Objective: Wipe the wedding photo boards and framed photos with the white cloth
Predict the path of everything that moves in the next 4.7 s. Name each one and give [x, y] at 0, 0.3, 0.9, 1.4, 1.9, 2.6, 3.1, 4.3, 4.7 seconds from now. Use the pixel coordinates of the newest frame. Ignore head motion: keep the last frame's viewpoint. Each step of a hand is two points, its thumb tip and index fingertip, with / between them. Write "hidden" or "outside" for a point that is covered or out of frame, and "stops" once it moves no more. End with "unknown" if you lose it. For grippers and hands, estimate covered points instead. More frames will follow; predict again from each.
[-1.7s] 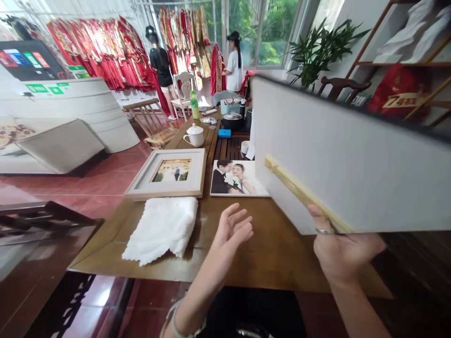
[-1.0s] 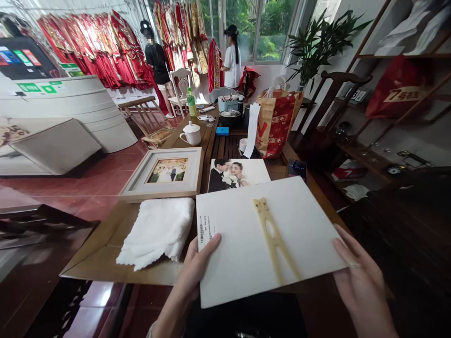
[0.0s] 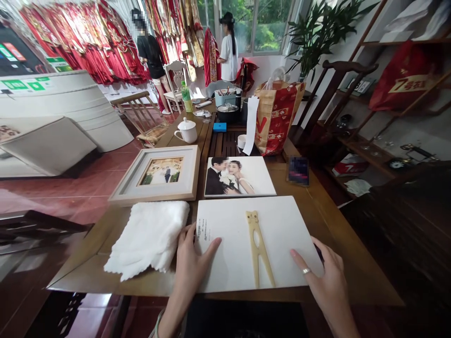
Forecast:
white cloth: [149, 237] [149, 237] [149, 237] [160, 229] [210, 221] [216, 222] [218, 270] [243, 221] [264, 282]
left hand: [217, 237]/[202, 223] [215, 236]/[204, 226] [178, 259]/[186, 228] [162, 242]/[173, 224] [220, 240]/[232, 206] [234, 234]/[237, 206] [223, 301]/[242, 246] [261, 241]/[259, 206] [294, 329]/[286, 260]
right hand: [292, 250]/[305, 238] [290, 251]/[304, 240] [284, 232]/[284, 212] [281, 228]/[280, 211] [282, 229]/[278, 212] [282, 229]/[278, 212] [282, 228]/[278, 212] [285, 225]/[278, 210] [287, 225]/[279, 210]

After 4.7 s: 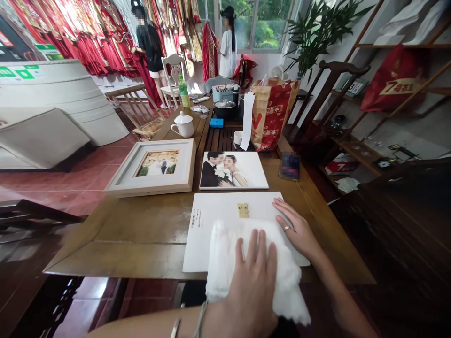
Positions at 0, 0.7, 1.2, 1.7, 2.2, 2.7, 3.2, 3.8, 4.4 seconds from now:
white cloth: [254, 268] [266, 265] [258, 212] [271, 266] [260, 241] [255, 213] [261, 265] [252, 215] [245, 210]
left hand: [280, 309]/[275, 248] [287, 303]/[288, 245] [276, 231]/[272, 197] [295, 288]/[289, 245] [285, 265]/[279, 224] [271, 231]/[266, 196] [286, 288]/[286, 254] [269, 239]/[267, 202] [264, 232]/[259, 196]
right hand: [277, 216]/[271, 203] [283, 214]/[276, 200] [285, 215]/[280, 197] [282, 214]/[276, 199] [281, 216]/[273, 202] stops

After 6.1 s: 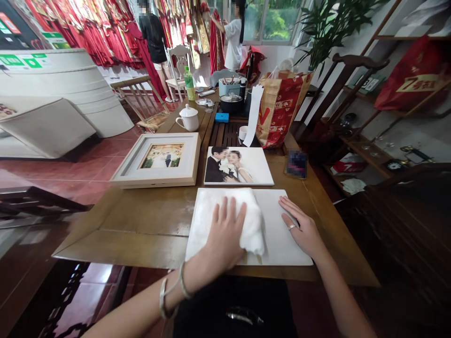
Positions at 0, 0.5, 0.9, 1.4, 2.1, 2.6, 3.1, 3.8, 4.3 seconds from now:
white cloth: [227, 221] [212, 253] [211, 219] [206, 248] [208, 211] [208, 258] [214, 229] [222, 205] [228, 255]
left hand: [237, 245]/[244, 206] [222, 269]/[233, 231] [218, 240]/[230, 206] [207, 275]/[230, 232] [223, 228]/[225, 201] [216, 284]/[225, 238] [229, 252]/[234, 209] [242, 220]/[237, 188] [247, 290]/[247, 230]

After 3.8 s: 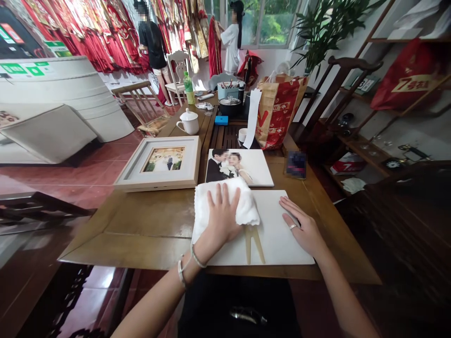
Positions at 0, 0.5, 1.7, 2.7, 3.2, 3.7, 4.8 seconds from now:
white cloth: [224, 207] [231, 256] [249, 206] [266, 225] [274, 258] [275, 276] [259, 230]
left hand: [244, 221]/[238, 189] [250, 291]/[249, 231] [266, 226]/[262, 192] [287, 245]/[278, 202] [297, 298]/[291, 237] [301, 313]/[297, 256] [278, 259]/[274, 214]

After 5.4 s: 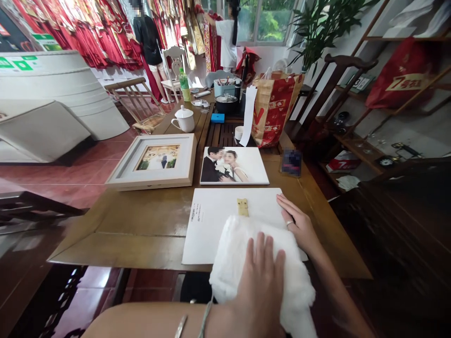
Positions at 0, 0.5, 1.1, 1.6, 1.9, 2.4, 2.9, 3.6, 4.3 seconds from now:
white cloth: [261, 269] [252, 205] [248, 262] [242, 203] [240, 256] [238, 214] [226, 263] [223, 207] [208, 201]
left hand: [287, 326]/[285, 254] [267, 223]/[262, 189] [265, 303]/[270, 240] [257, 220]/[254, 188] [254, 289]/[262, 234] [251, 234]/[252, 196] [237, 296]/[244, 236] [239, 225]/[238, 192] [221, 217]/[221, 188]

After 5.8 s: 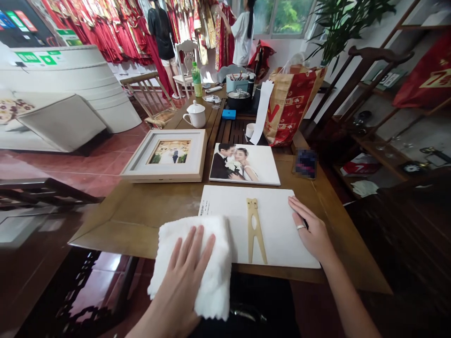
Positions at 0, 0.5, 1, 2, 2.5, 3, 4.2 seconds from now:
white cloth: [193, 263] [205, 203] [211, 262] [223, 234] [227, 221] [239, 221] [252, 219]
left hand: [190, 297]/[214, 239] [210, 223]/[219, 190] [219, 293]/[231, 237] [232, 263]/[240, 215] [237, 249]/[242, 205] [254, 251]/[253, 203] [271, 245]/[271, 205]

